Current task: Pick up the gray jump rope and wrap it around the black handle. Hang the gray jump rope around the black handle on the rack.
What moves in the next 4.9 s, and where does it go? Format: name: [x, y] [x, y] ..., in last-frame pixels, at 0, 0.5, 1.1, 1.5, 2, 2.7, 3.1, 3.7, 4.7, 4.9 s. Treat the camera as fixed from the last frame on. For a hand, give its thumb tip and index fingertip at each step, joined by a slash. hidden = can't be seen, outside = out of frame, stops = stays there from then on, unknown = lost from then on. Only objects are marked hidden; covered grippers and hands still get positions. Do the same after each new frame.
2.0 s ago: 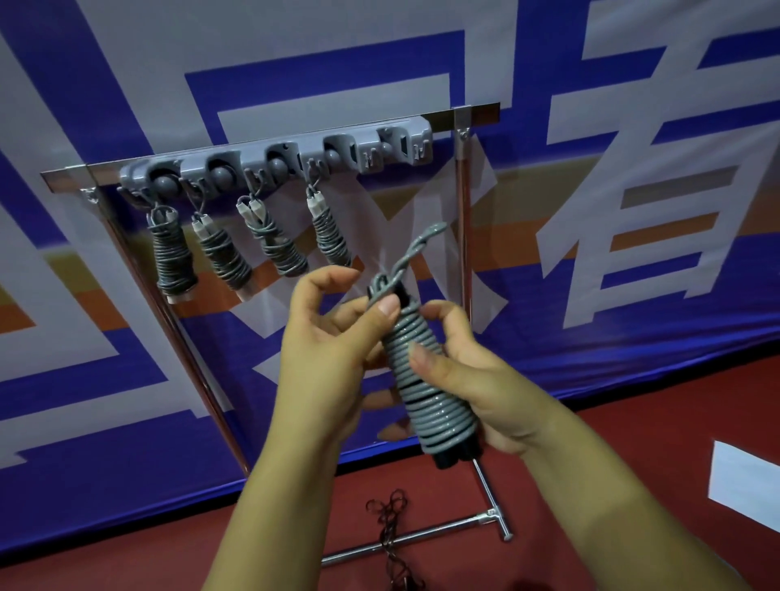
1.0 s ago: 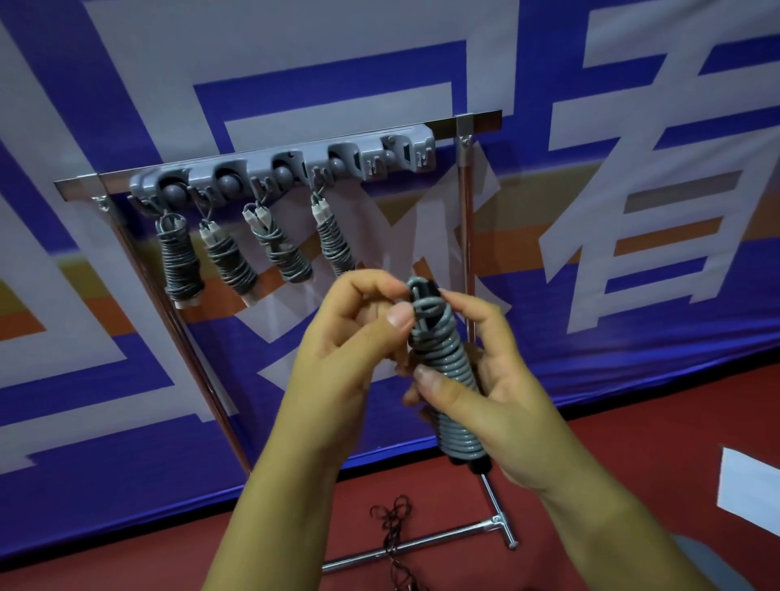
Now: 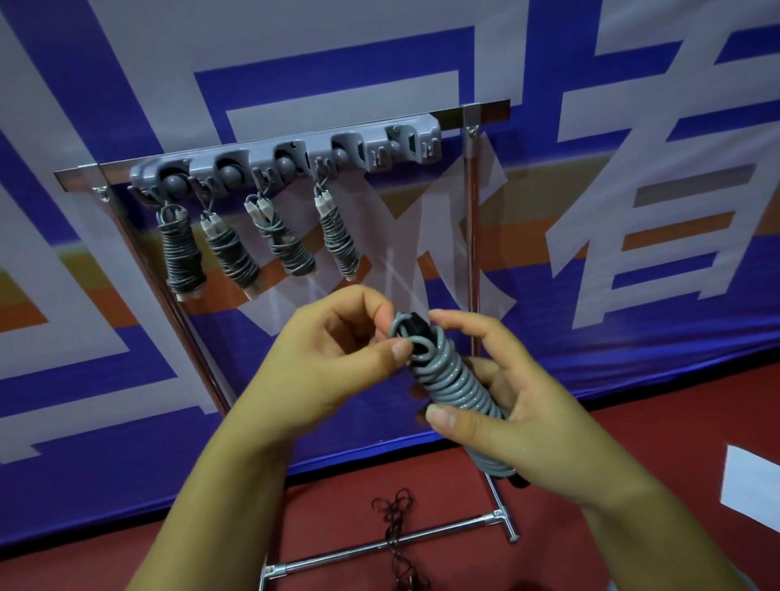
gray jump rope with black handles: [457, 392] [436, 374] [450, 374] [445, 404] [444, 408] [456, 406] [458, 381] [435, 326] [406, 190] [408, 202]
left hand: [411, 349]/[404, 337] [396, 317]/[386, 327] [396, 317]/[393, 317] [412, 330]/[409, 330] [421, 331]/[425, 330] [430, 350]/[404, 315] [404, 294]/[356, 289] [388, 227]/[352, 215] [367, 148]/[359, 131] [369, 156]/[372, 143]
right hand: [428, 422]/[428, 312] [420, 396]/[422, 318] [424, 405]/[433, 318] [427, 358]/[430, 337] [426, 348]/[430, 313] [435, 356]/[431, 314] [429, 330]/[419, 281] [395, 277]/[403, 258] [385, 154]/[380, 167] [386, 168]/[382, 178]

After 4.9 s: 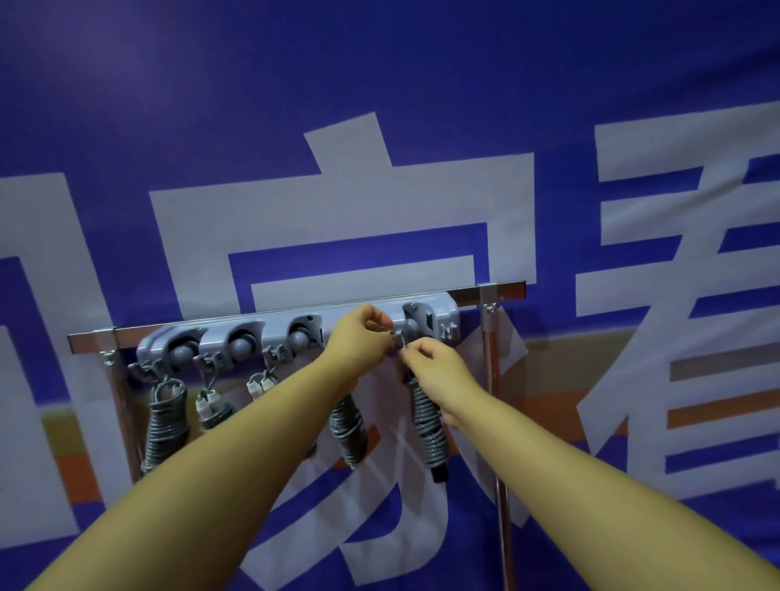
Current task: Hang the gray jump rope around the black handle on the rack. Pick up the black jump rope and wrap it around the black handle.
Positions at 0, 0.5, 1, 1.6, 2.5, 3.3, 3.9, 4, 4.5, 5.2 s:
gray jump rope with black handles: [428, 422] [402, 423] stops
left hand: [386, 339]/[389, 329] [398, 574]/[396, 555] outside outside outside [327, 578]/[313, 568] outside/[421, 529] outside/[398, 495] outside [395, 590]/[431, 540]
right hand: [403, 351]/[397, 361] [422, 537]/[430, 491] outside outside outside outside outside/[438, 575] outside/[447, 558] [519, 573]/[525, 565] [419, 590]/[405, 544]

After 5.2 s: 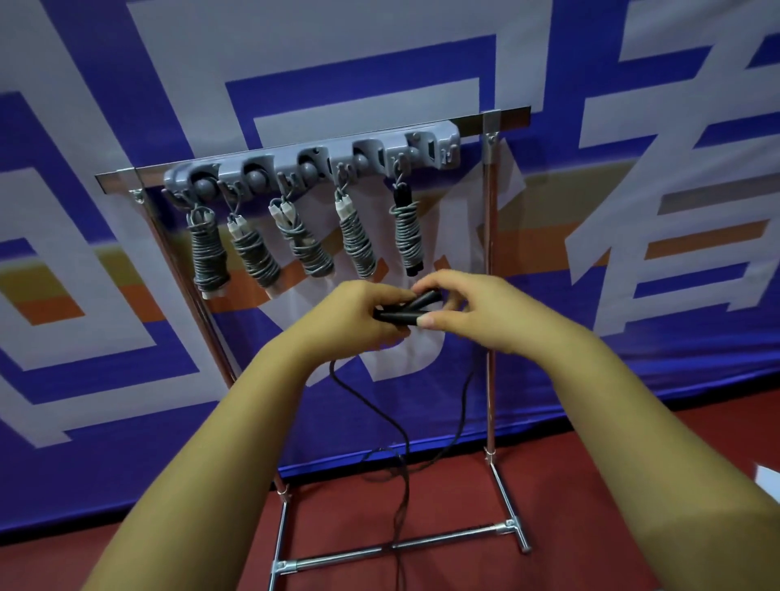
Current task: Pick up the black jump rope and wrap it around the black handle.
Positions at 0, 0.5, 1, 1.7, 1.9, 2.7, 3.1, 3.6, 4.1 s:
black jump rope: [402, 312] [368, 302] [407, 256] [455, 359] [444, 385] [478, 329] [473, 337] [429, 333] [465, 356]
left hand: [401, 329]/[427, 299] [377, 275]/[376, 257] [414, 250]/[422, 228] [404, 358]/[451, 318] [391, 331]/[414, 247] [427, 309]/[425, 329] [412, 270]/[431, 289] [435, 264]/[421, 279] [465, 281]/[447, 294]
right hand: [417, 320]/[408, 297] [434, 277]/[425, 263] [406, 291]/[399, 295] [440, 320]/[415, 319] [419, 360]/[401, 361] [453, 307]/[445, 299] [445, 318]/[434, 311] [422, 338]/[422, 307] [435, 321]/[429, 318]

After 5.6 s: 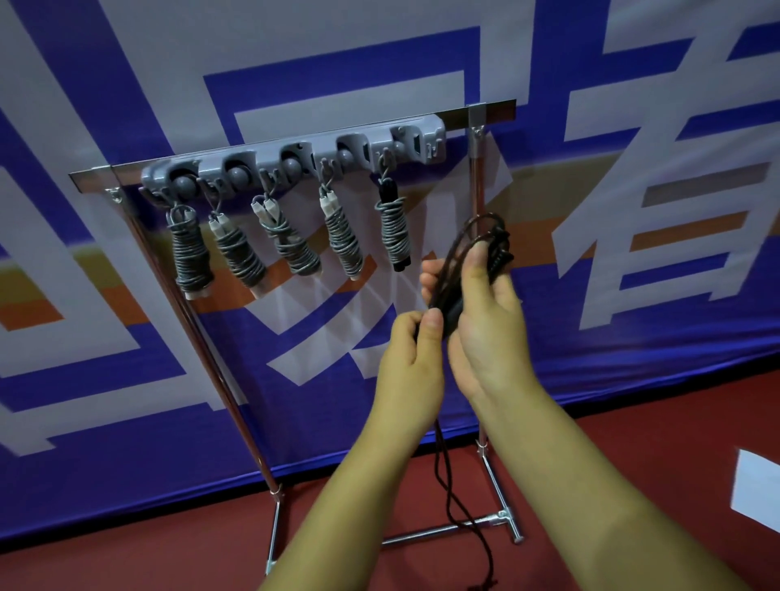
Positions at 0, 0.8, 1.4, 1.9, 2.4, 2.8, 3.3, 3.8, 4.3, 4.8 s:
black jump rope: [463, 290] [481, 302] [481, 297] [469, 336] [480, 323] [501, 290] [485, 320] [463, 341] [453, 365] [471, 340]
left hand: [435, 307]/[447, 325] [433, 308]/[428, 331] [445, 374]/[450, 371] [409, 367]/[420, 363] [416, 339]/[435, 367] unknown
right hand: [474, 245]/[445, 256] [506, 240]/[478, 251] [522, 228]/[490, 256] [478, 258]/[459, 289] [478, 267]/[470, 288] [489, 253]/[471, 274] [505, 240]/[489, 269] [477, 255]/[467, 279] [444, 313]/[432, 327] [485, 278]/[463, 306]

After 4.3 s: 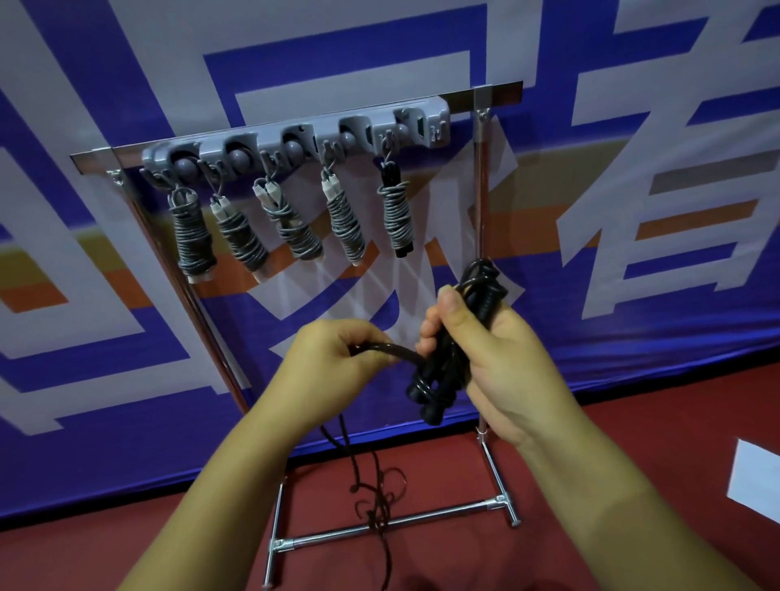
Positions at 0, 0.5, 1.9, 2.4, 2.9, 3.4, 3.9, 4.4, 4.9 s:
black jump rope: [453, 347] [471, 321] [415, 351] [437, 325] [435, 321] [440, 323] [432, 394] [451, 435] [442, 349]
left hand: [393, 352]/[396, 358] [424, 343]/[450, 380] [376, 342]/[386, 345] [410, 360]/[419, 361] [383, 306]/[432, 335] [398, 372]/[405, 350] [393, 400]/[404, 384] [396, 366]/[400, 361] [405, 353]/[381, 365]
right hand: [444, 294]/[432, 309] [486, 259]/[464, 287] [437, 356]/[405, 350] [465, 327]/[450, 308] [468, 321]/[453, 309] [484, 322]/[457, 312] [480, 364]/[432, 351] [472, 407]/[444, 410] [461, 343]/[453, 336]

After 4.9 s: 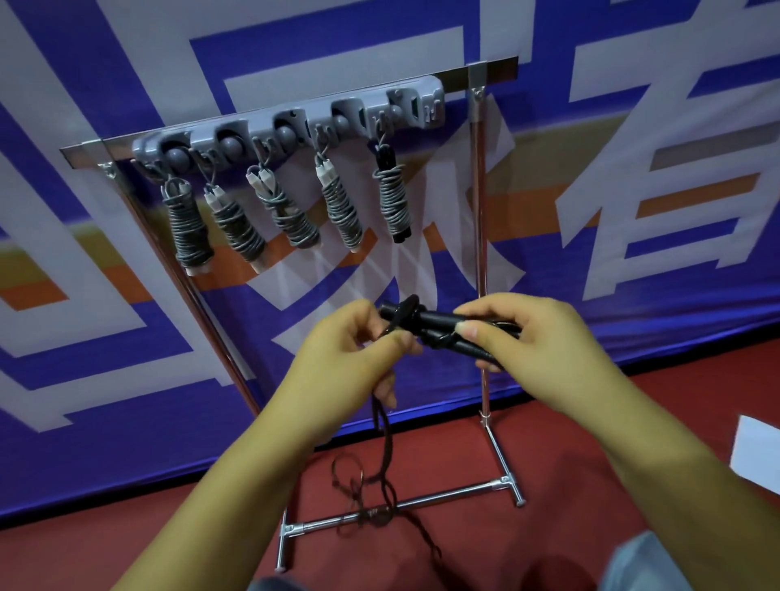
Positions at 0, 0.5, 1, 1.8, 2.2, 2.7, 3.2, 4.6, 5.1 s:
black jump rope: [441, 329] [431, 302] [433, 309] [436, 324] [440, 313] [440, 356] [462, 442] [453, 308] [445, 326]
left hand: [405, 335]/[380, 347] [392, 304]/[462, 310] [403, 302]/[450, 301] [421, 369]/[404, 357] [411, 371]/[434, 360] [421, 397]/[421, 381] [439, 395]/[444, 378] [452, 334]/[474, 330] [435, 363]/[410, 367]
right hand: [460, 323]/[452, 315] [457, 315]/[449, 287] [451, 318]/[443, 289] [474, 315]/[455, 305] [489, 307]/[454, 313] [489, 327]/[444, 332] [484, 398]/[452, 401] [479, 314]/[470, 283] [489, 321]/[473, 312]

